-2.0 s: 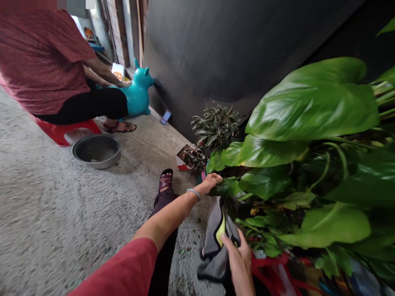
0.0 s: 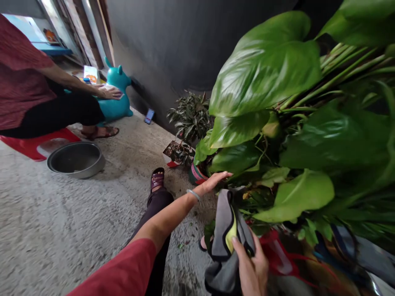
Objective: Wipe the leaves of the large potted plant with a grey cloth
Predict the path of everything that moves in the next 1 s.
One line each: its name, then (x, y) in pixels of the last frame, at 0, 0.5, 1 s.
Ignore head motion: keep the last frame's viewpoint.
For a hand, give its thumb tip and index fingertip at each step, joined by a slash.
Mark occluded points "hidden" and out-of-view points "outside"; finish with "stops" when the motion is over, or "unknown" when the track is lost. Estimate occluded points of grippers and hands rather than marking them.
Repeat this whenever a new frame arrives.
grey cloth with yellow-green underside: (228, 243) (213, 237) (214, 177)
left hand: (230, 176)/(233, 175) (220, 170)/(219, 172) unknown
right hand: (238, 229)/(245, 225) (219, 224)/(225, 219) (215, 178)/(226, 174)

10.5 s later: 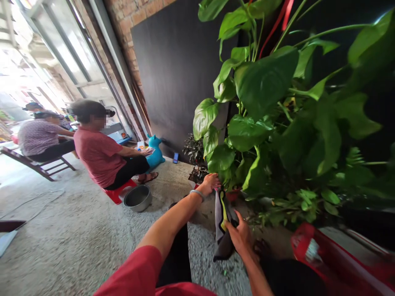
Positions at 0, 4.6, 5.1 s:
grey cloth with yellow-green underside: (224, 224) (224, 193) (221, 181)
right hand: (227, 216)/(228, 208) (227, 188)/(235, 174) (223, 183)/(232, 171)

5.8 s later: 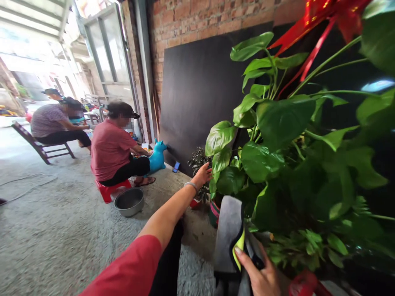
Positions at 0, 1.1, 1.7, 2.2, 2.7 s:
grey cloth with yellow-green underside: (234, 243) (224, 247) (241, 148) (242, 155) (252, 163)
left hand: (209, 162)/(210, 166) (204, 165)/(204, 166) (217, 163)/(212, 160) (212, 159)/(211, 158) (210, 159)/(209, 157)
right hand: (240, 244)/(242, 235) (226, 249)/(227, 235) (241, 156)/(250, 140) (244, 146)/(253, 142) (255, 160)/(262, 157)

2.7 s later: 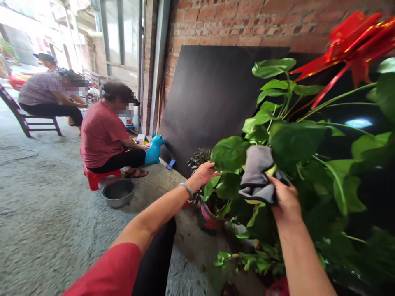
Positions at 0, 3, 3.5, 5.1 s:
grey cloth with yellow-green underside: (260, 175) (268, 254) (272, 257) outside
right hand: (265, 174)/(270, 172) (285, 270)/(280, 259) (291, 267)/(286, 252) outside

